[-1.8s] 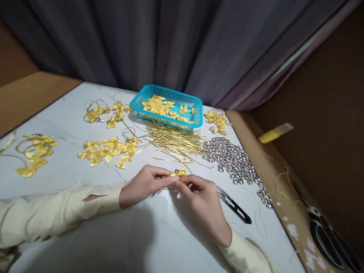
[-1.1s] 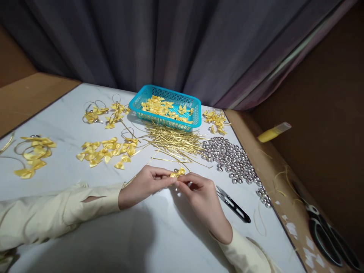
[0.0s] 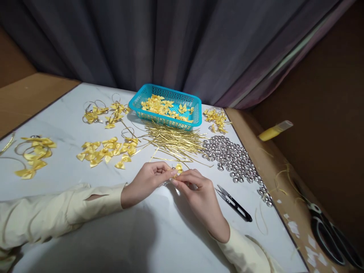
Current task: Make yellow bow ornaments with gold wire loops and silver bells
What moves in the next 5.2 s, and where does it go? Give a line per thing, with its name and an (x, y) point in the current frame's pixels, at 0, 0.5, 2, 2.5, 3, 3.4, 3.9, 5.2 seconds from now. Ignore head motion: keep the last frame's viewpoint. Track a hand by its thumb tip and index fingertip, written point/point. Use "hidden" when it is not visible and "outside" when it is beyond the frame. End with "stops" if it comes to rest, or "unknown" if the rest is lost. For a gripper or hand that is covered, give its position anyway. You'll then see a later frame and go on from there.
yellow bow ornament with gold loop and silver bell: (177, 170) (177, 171) (179, 179) (174, 189) (174, 188) (174, 188) (176, 186) (174, 189)
left hand: (179, 172)/(172, 181) (178, 172)/(171, 180) (181, 183)/(169, 187) (176, 192)/(165, 195) (174, 190)/(163, 195) (174, 191)/(169, 195) (176, 190)/(169, 195) (173, 193)/(167, 198)
right hand: (174, 181)/(172, 182) (175, 180)/(171, 183) (179, 176)/(189, 176) (178, 182)/(184, 197) (178, 181)/(185, 194) (177, 190)/(180, 190) (183, 183)/(185, 182) (197, 166)/(209, 163)

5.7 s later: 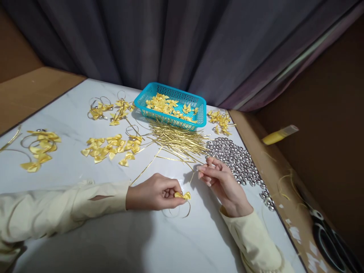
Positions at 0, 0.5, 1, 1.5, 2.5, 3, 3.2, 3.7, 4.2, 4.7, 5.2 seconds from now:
yellow bow ornament with gold loop and silver bell: (183, 196) (184, 198) (185, 195) (178, 192) (177, 191) (178, 186) (179, 185) (178, 184) (177, 183) stops
black thread snips: hidden hidden hidden hidden (228, 191) (210, 198) (199, 195) (191, 194) stops
left hand: (182, 200)/(175, 200) (185, 208)/(173, 202) (187, 199)/(177, 200) (185, 191)/(175, 187) (176, 197)/(195, 180) (181, 191)/(195, 171) (182, 187)/(194, 169) (182, 185)/(193, 168) (181, 187)/(191, 167) stops
right hand: (200, 168)/(210, 166) (199, 168)/(211, 167) (205, 167)/(215, 165) (205, 161)/(212, 158) (231, 197)/(228, 199) (203, 196)/(203, 195) (191, 199)/(197, 197) (183, 195)/(192, 200) (181, 191)/(187, 195) (184, 192)/(187, 196) (184, 192)/(188, 197)

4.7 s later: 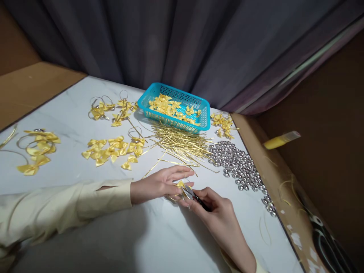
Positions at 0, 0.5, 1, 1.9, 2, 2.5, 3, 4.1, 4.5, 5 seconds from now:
right hand: (188, 199)/(191, 203) (189, 199)/(193, 204) (187, 201)/(192, 204) (187, 196)/(191, 203) (187, 196)/(191, 203) (187, 196)/(193, 203) (187, 195)/(194, 203) (190, 193)/(198, 200) stops

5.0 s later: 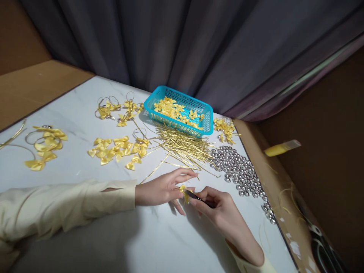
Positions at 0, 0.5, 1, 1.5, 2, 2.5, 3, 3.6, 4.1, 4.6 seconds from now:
yellow bow ornament with gold loop and silver bell: (185, 193) (184, 193) (185, 195) (195, 195) (235, 132) (226, 131) (223, 143) (224, 157) (222, 155) (221, 162)
black thread snips: (198, 198) (197, 198) (222, 194) (225, 196) stops
left hand: (190, 196)/(200, 176) (190, 196)/(200, 176) (191, 197)/(197, 174) (195, 194)/(200, 174) (240, 129)/(252, 94) (237, 146)/(212, 159) (187, 145)/(188, 145) (224, 145)/(220, 150) (220, 147)/(229, 150) (216, 152)/(229, 143)
right hand: (190, 198)/(199, 207) (190, 197)/(199, 207) (211, 193)/(217, 198) (213, 191)/(210, 192) (250, 144)/(237, 146) (241, 148)/(228, 148) (246, 151)/(253, 150) (238, 163)/(235, 160) (234, 161)/(229, 165) (230, 168)/(228, 169)

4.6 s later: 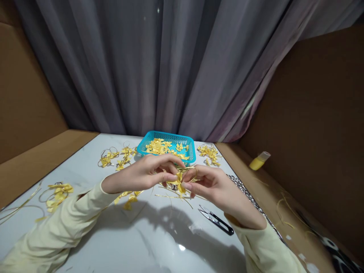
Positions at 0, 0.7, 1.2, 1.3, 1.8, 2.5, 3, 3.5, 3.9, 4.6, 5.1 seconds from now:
yellow bow ornament with gold loop and silver bell: (179, 182) (180, 171) (179, 172) (179, 173) (181, 175) (178, 176) (178, 179) (178, 179) (177, 179) (176, 180) (177, 184)
left hand: (176, 176)/(185, 169) (183, 182)/(180, 180) (179, 180)/(180, 186) (179, 181)/(179, 188) (178, 184)/(172, 195) (177, 183)/(171, 197) (176, 188)/(170, 200) (174, 188)/(169, 200) (176, 188)/(170, 200) (175, 188)/(166, 202) (172, 192)/(168, 205)
right hand: (181, 184)/(184, 186) (187, 179)/(187, 182) (185, 179)/(184, 182) (185, 179)/(185, 182) (186, 182)/(186, 185) (181, 183)/(187, 175) (178, 187)/(186, 176) (179, 187)/(184, 178) (179, 187)/(183, 178) (180, 187)/(182, 180) (182, 193)/(180, 178)

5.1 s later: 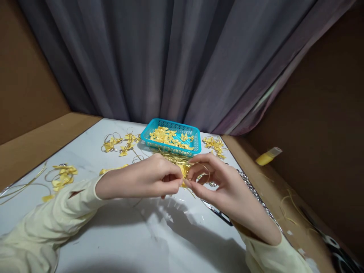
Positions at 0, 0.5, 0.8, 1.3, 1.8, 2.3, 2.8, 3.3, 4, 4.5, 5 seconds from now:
yellow bow ornament with gold loop and silver bell: (184, 173) (179, 193) (193, 186) (194, 189) (195, 184) (193, 158) (193, 166) (189, 176) (179, 171) (209, 186) (200, 187)
left hand: (178, 182)/(173, 194) (182, 182)/(170, 187) (181, 179)/(188, 179) (186, 191)/(196, 183) (193, 186)/(192, 185) (193, 156)/(193, 165) (194, 158)/(192, 164) (193, 171)/(190, 178) (182, 173)/(185, 164) (194, 189)/(203, 184) (193, 190)/(195, 194)
right hand: (189, 183)/(188, 167) (195, 187)/(198, 195) (194, 178)/(200, 187) (199, 165)/(205, 176) (203, 158)/(204, 153) (199, 162)/(199, 166) (197, 161)/(197, 169) (191, 169)/(194, 179) (203, 172)/(201, 165) (200, 173)/(199, 166) (201, 178)/(197, 170)

